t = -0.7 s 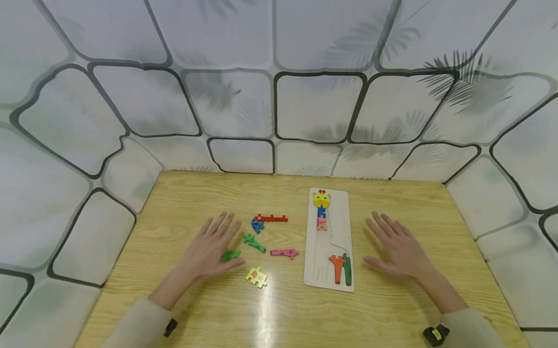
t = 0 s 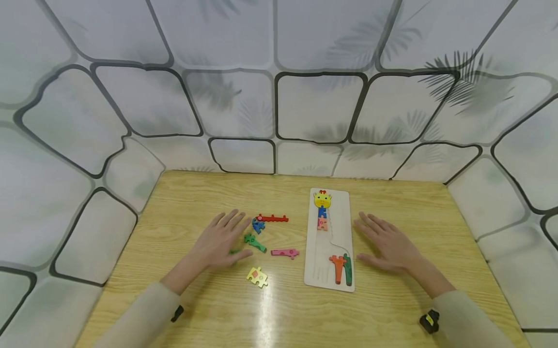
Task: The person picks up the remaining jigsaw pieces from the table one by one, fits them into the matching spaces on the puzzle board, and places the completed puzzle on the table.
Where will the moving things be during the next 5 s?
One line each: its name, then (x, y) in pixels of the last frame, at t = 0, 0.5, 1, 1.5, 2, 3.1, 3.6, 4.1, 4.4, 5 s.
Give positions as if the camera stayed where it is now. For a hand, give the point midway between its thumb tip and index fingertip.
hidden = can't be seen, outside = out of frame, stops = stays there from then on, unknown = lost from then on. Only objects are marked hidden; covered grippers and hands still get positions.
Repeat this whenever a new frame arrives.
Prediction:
long red puzzle piece: (273, 218) (273, 218) (273, 218) (273, 218) (273, 218) (281, 219) (283, 220) (284, 219) (286, 216) (279, 219)
left hand: (252, 235) (258, 229) (264, 225) (269, 221) (275, 222) (275, 222) (277, 221) (279, 220) (280, 218) (277, 221)

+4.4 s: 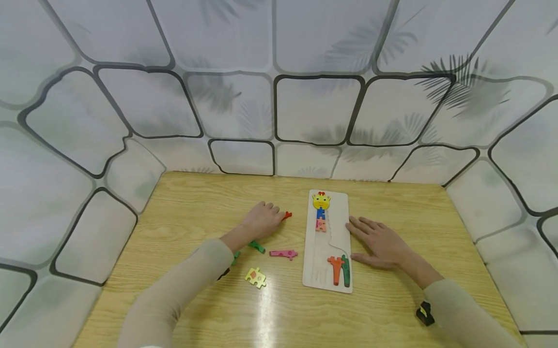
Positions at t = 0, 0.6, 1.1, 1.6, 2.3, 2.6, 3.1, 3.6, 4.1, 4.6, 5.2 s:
left hand: (279, 219) (275, 222) (270, 224) (267, 224) (273, 226) (274, 227) (274, 228) (267, 226) (256, 231) (245, 239) (229, 256)

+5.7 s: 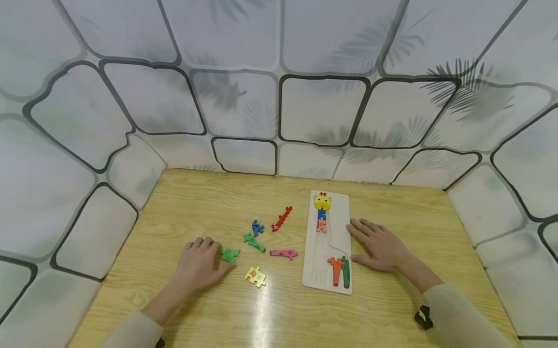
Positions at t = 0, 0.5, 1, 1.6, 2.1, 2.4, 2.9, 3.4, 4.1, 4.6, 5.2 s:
short wide green puzzle piece: (230, 255) (230, 255) (230, 256) (229, 254) (229, 254) (229, 253) (230, 251) (237, 248) (251, 242) (261, 241) (272, 237)
left hand: (226, 258) (228, 260) (227, 260) (225, 258) (226, 256) (225, 255) (227, 253) (234, 251) (248, 244) (258, 241) (268, 237)

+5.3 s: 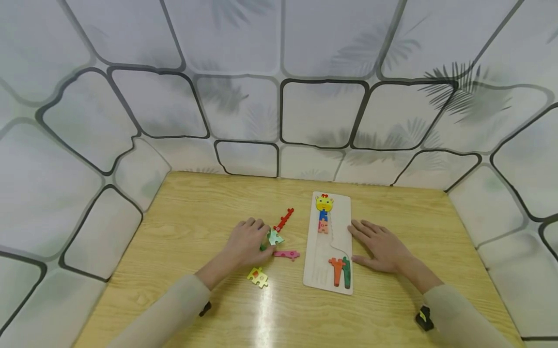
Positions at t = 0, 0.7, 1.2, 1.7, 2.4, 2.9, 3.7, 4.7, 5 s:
short wide green puzzle piece: (276, 238) (286, 241) (291, 247) (299, 248) (306, 249) (309, 246) (314, 243) (319, 240) (320, 240)
left hand: (272, 238) (283, 241) (289, 246) (297, 247) (305, 248) (309, 244) (312, 243) (318, 239) (320, 238)

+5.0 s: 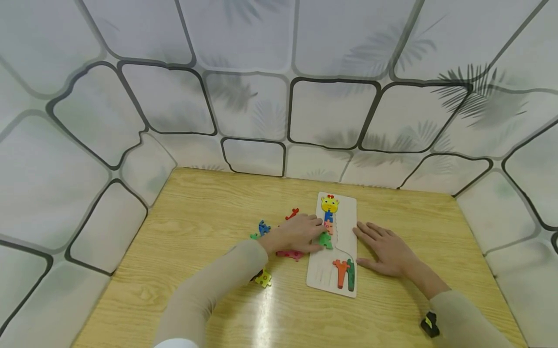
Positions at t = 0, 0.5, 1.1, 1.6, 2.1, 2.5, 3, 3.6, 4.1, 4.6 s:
left hand: (325, 239) (326, 239) (326, 238) (326, 238) (326, 238) (326, 238) (326, 238) (319, 236) (310, 232) (307, 227)

